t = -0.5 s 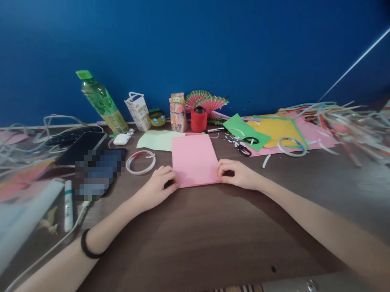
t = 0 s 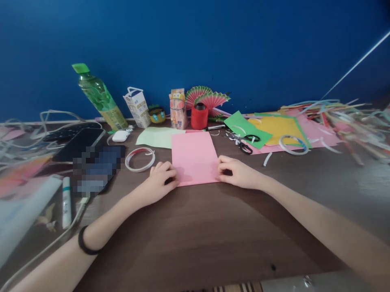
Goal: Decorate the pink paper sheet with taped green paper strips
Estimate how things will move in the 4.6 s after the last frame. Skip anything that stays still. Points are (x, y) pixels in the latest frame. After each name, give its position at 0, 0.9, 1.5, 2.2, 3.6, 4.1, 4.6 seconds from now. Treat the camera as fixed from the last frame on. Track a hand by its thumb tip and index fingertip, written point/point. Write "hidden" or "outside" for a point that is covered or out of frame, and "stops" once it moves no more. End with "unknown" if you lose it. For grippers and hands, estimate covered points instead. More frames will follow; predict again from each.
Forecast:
left hand: (178, 181)/(175, 185) (177, 182)/(175, 185) (175, 182)/(176, 176) (170, 183)/(197, 184) (174, 181)/(178, 185) (180, 183)/(182, 186) (180, 180)/(182, 179)
right hand: (217, 177)/(225, 180) (216, 179)/(224, 180) (216, 178)/(216, 176) (223, 178)/(200, 185) (218, 178)/(211, 181) (217, 184)/(214, 180) (215, 170)/(214, 172)

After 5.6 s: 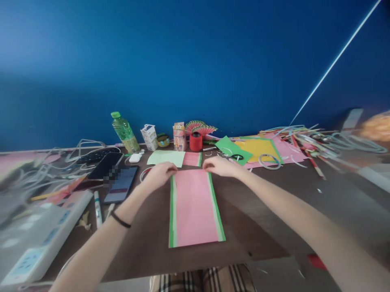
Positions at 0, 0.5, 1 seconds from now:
pink paper sheet with green strip borders: (194, 205) (197, 214) (198, 210)
left hand: (174, 170)/(176, 173) (178, 181)/(179, 183) (175, 179)/(179, 182)
right hand: (207, 168)/(204, 171) (204, 179)/(204, 179) (206, 175)/(204, 178)

